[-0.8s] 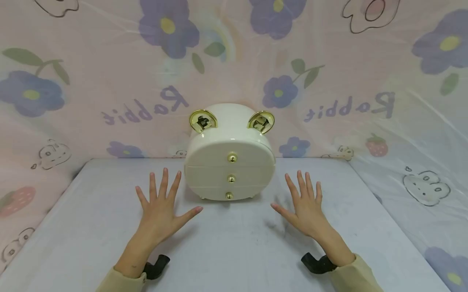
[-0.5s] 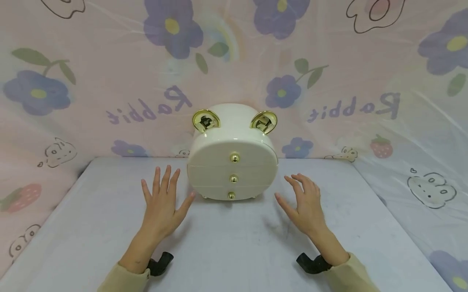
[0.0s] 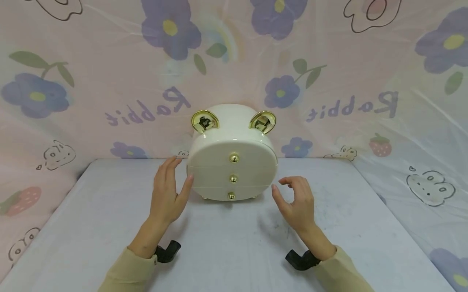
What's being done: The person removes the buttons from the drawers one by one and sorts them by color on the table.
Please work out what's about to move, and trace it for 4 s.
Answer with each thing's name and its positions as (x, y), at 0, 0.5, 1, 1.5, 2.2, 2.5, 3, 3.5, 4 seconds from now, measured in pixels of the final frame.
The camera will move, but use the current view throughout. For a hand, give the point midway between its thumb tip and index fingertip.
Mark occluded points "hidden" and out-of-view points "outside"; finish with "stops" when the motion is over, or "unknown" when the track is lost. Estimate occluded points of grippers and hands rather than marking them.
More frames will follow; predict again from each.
left hand: (187, 168) (190, 154) (193, 140) (199, 124) (206, 119) (207, 121) stops
right hand: (280, 186) (270, 182) (259, 179) (253, 175) (246, 169) (243, 167) (239, 163) (235, 161) (236, 169)

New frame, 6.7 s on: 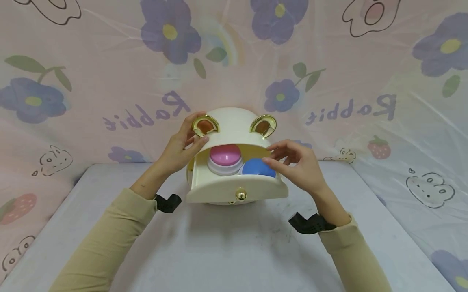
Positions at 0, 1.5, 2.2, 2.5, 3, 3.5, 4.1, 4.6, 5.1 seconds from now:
blue button with white base: (258, 169) (258, 171) (258, 167) (260, 165) (271, 163) (290, 164) (300, 163) stops
right hand: (269, 157) (266, 175) (267, 165) (268, 162) (280, 158) (298, 159) (307, 159) stops

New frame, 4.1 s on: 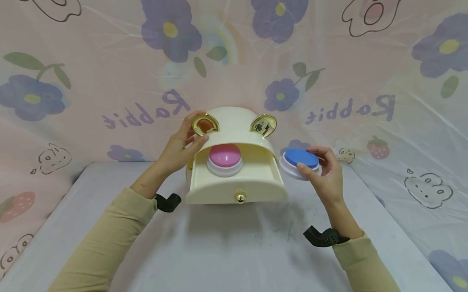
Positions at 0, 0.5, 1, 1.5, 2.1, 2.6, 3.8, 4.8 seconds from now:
blue button with white base: (300, 162) (301, 162) (298, 163) (295, 166) (293, 170) (291, 171) stops
right hand: (307, 158) (307, 158) (305, 161) (301, 165) (297, 169) (294, 170) (291, 173) (299, 157)

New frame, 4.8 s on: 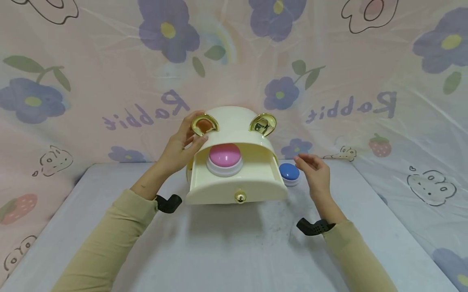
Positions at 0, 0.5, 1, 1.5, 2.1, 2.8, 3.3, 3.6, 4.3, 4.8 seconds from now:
pink button with white base: (224, 159) (224, 159) (224, 159) (224, 159) (224, 159) (223, 161) (224, 161) (224, 163) (226, 167) (238, 168)
right hand: (300, 157) (295, 149) (279, 149) (257, 157) (238, 160) (234, 160) (227, 160) (229, 162) (228, 166) (242, 169)

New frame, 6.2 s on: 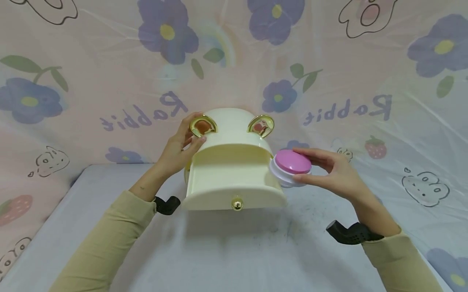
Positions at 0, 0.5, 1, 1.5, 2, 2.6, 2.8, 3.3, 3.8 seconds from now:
pink button with white base: (292, 166) (300, 163) (300, 169) (302, 174) (300, 182) (299, 190) (298, 192) (295, 195) (292, 197)
right hand: (299, 165) (307, 163) (306, 168) (307, 174) (304, 181) (302, 189) (301, 191) (299, 194) (297, 197)

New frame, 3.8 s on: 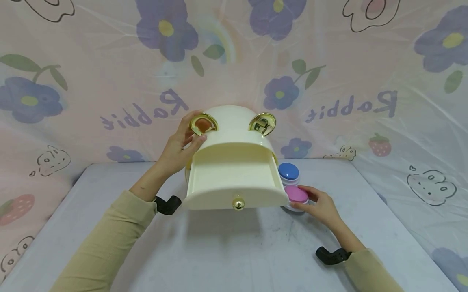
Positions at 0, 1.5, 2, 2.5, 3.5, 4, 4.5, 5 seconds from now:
right hand: (299, 196) (307, 179) (307, 187) (291, 202) (252, 214) (242, 210) (241, 208) (241, 194)

